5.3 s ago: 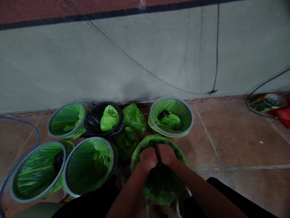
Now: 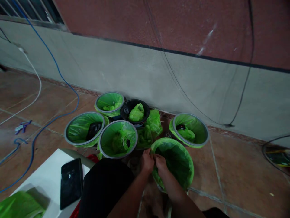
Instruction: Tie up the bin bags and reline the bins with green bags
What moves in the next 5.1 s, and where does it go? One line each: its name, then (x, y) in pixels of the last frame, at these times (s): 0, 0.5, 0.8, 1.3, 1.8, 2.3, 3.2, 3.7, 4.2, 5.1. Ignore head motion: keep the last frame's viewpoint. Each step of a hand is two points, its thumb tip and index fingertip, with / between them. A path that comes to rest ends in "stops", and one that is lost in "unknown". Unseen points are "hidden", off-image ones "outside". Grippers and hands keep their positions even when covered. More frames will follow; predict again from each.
green bin liner: (173, 165) (173, 166) (174, 166) (172, 167) (170, 170) (168, 168) (168, 165) (168, 163) stops
grey bin rim ring: (191, 129) (191, 129) (191, 129) (191, 129) (191, 129) (191, 129) (193, 124) (168, 174) (172, 165) (170, 161)
left hand: (150, 155)/(152, 149) (151, 158)/(152, 156) (151, 157)/(152, 155) (155, 154)/(146, 147) (152, 147)/(153, 146) (156, 147)/(151, 140) (160, 145)/(155, 139) (150, 150)/(145, 145) (159, 145)/(158, 142) (156, 143)/(154, 141)

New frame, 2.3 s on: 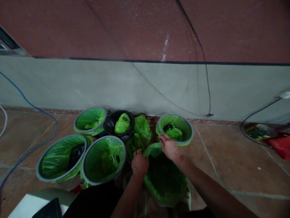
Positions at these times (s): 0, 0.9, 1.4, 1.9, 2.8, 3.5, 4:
grey bin rim ring: (176, 128) (177, 125) (161, 188) (166, 174) (165, 168) stops
left hand: (146, 158)/(141, 151) (148, 155)/(143, 150) (137, 166)/(133, 161) (147, 156)/(147, 153) (145, 153)/(144, 151) (145, 153)/(144, 151) (145, 156)/(144, 155)
right hand: (162, 142)/(158, 138) (181, 140)/(179, 141) outside (189, 165)/(186, 166) (184, 160)/(183, 160) unknown

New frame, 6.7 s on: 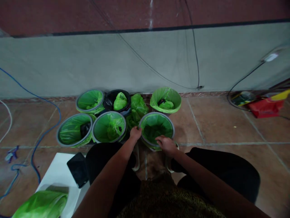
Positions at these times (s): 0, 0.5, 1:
left hand: (142, 129)/(141, 130) (147, 135)/(142, 134) (146, 134)/(144, 135)

